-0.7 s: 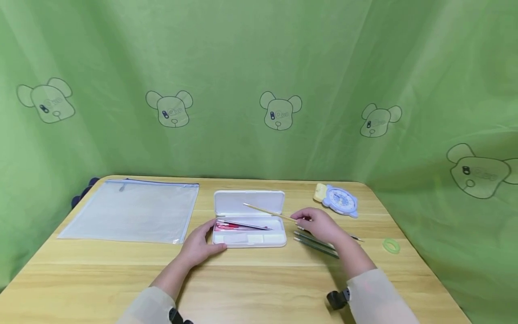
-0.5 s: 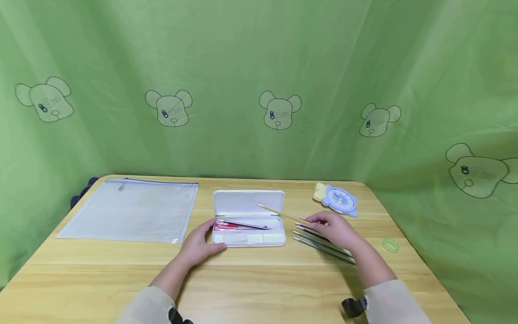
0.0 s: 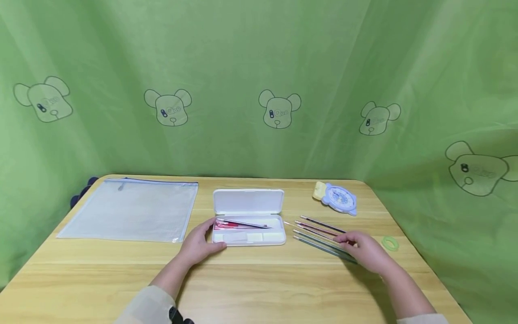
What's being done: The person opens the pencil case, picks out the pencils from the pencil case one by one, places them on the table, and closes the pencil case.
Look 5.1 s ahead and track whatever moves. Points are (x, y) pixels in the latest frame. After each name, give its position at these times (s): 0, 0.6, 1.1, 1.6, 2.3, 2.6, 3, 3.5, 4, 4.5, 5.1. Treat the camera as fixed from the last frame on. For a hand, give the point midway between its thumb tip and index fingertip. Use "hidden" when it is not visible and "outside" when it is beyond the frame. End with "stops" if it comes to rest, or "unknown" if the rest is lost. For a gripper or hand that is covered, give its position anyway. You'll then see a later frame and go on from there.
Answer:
yellow pencil: (319, 234) (330, 255) (334, 261) (335, 262) (332, 260) stops
dark navy pencil: (244, 224) (244, 224) (244, 224) (244, 224) (244, 224) (244, 224) (244, 224) (244, 223) (246, 215) (277, 216) (321, 244)
right hand: (348, 242) (361, 259) (364, 265) (357, 255) (295, 225) (275, 222) (261, 222) (259, 222) (263, 215) (292, 216) (333, 243)

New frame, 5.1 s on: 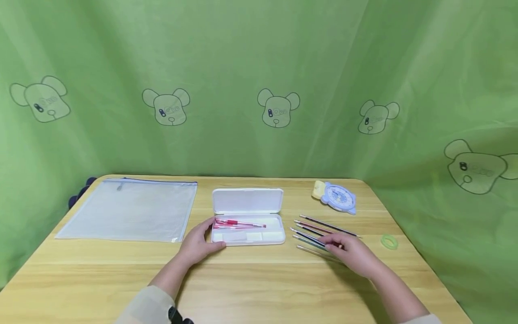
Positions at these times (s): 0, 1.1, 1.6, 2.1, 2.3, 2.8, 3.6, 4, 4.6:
dark navy pencil: (321, 243) (335, 270) (335, 271) (325, 265) stops
right hand: (333, 242) (344, 268) (341, 263) (315, 228) (304, 212) (293, 191) (295, 212) (295, 223) unknown

